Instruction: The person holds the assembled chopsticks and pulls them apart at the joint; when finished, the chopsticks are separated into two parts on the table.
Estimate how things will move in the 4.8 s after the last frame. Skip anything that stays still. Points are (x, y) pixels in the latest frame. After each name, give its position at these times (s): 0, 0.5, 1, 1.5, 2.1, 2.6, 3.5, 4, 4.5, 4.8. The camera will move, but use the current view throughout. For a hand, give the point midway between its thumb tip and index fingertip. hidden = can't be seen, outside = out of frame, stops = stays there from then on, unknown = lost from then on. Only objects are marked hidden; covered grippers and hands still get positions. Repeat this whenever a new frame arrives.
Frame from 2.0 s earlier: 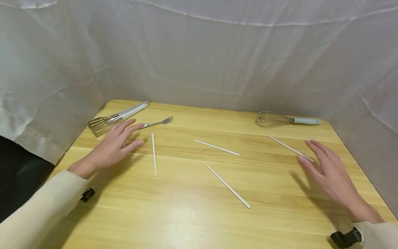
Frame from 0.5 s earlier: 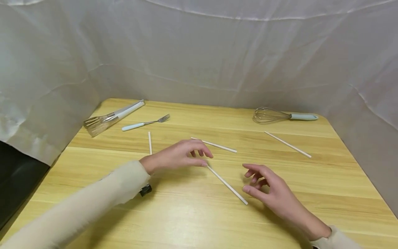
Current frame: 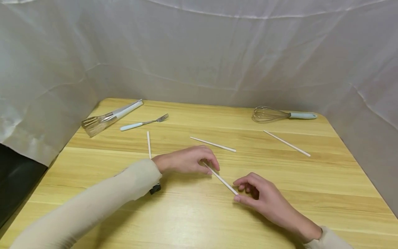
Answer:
white chopstick tip half: (213, 171) (213, 172) (213, 175) (214, 172) (211, 169) (208, 166) (208, 169) (211, 168) (173, 150) (180, 152)
white chopstick handle half: (235, 192) (236, 193) (237, 191) (241, 180) (240, 168) (236, 169) (236, 171) (240, 169) (297, 156) (292, 161)
left hand: (216, 172) (217, 175) (216, 175) (218, 171) (217, 171) (213, 168) (214, 172) (217, 171) (185, 152) (190, 152)
right hand: (234, 192) (233, 194) (235, 191) (240, 180) (236, 167) (228, 167) (228, 173) (233, 172) (286, 156) (287, 160)

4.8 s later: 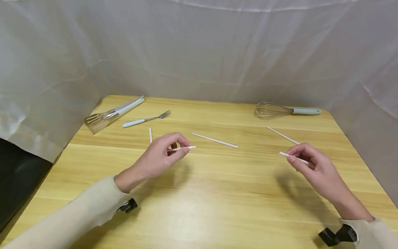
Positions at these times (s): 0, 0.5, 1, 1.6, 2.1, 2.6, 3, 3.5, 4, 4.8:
white chopstick tip half: (182, 149) (181, 153) (184, 157) stops
white chopstick handle half: (294, 158) (293, 161) (280, 169) stops
white chopstick tip half: (203, 137) (203, 137) (203, 137) (203, 137) (203, 137) (203, 137) (202, 137) (203, 135) (199, 146) (197, 155)
white chopstick handle half: (226, 144) (226, 144) (226, 144) (226, 144) (226, 144) (226, 144) (226, 144) (227, 141) (226, 149) (226, 158)
left hand: (191, 149) (189, 154) (192, 158) (190, 159) (189, 159) (189, 160) (189, 160) (189, 160) (192, 148) (205, 158)
right hand: (289, 157) (287, 161) (274, 167) (271, 169) (265, 163) (246, 144) (234, 146) (234, 144) (238, 151) (235, 160)

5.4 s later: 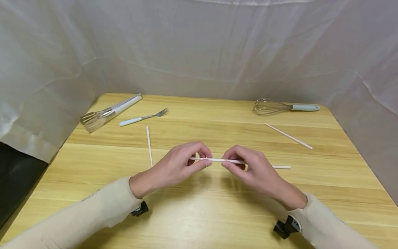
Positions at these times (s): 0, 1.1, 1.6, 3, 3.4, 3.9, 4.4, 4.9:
white chopstick tip half: (202, 159) (190, 152) (163, 140) (178, 147) stops
white chopstick handle half: (231, 161) hidden (280, 150) (278, 160) stops
left hand: (212, 162) (192, 155) (172, 140) (185, 148) (186, 150) (187, 149) (176, 140) (154, 137)

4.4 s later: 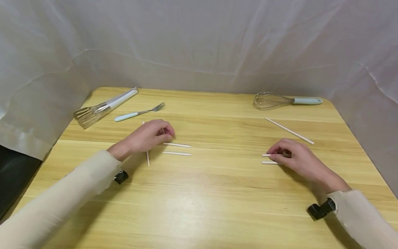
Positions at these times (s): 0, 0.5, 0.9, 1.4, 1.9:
white chopstick tip half: (148, 156) (148, 156) (147, 156) (153, 157) (170, 157)
white chopstick handle half: (144, 132) (144, 132) (144, 134) (137, 142) (148, 148)
left hand: (173, 137) (150, 133) (147, 139) (145, 148) (154, 151)

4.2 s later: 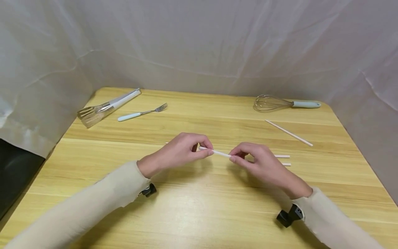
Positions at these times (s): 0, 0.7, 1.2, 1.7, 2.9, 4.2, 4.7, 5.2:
white chopstick tip half: (238, 158) (233, 169) (222, 160) (220, 154) (212, 152) (174, 125) (177, 134) (178, 137)
white chopstick handle half: (213, 151) (224, 145) (251, 147) (248, 148) (240, 155) (278, 141) (276, 149) (275, 151)
left hand: (213, 153) (224, 150) (228, 157) (222, 158) (217, 155) (179, 127) (182, 135) (183, 139)
right hand: (232, 159) (230, 160) (233, 156) (239, 151) (234, 157) (272, 140) (271, 148) (270, 150)

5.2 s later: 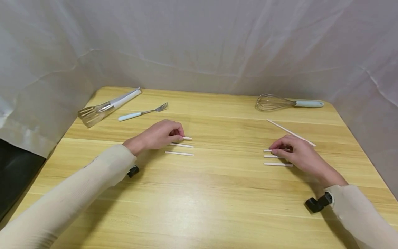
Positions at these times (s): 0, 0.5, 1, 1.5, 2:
white chopstick tip half: (279, 126) (279, 126) (279, 126) (279, 126) (268, 115)
white chopstick handle half: (303, 139) (303, 139) (303, 139) (302, 139) (291, 130)
right hand: (272, 150) (278, 140) (291, 131) (294, 133) (286, 126)

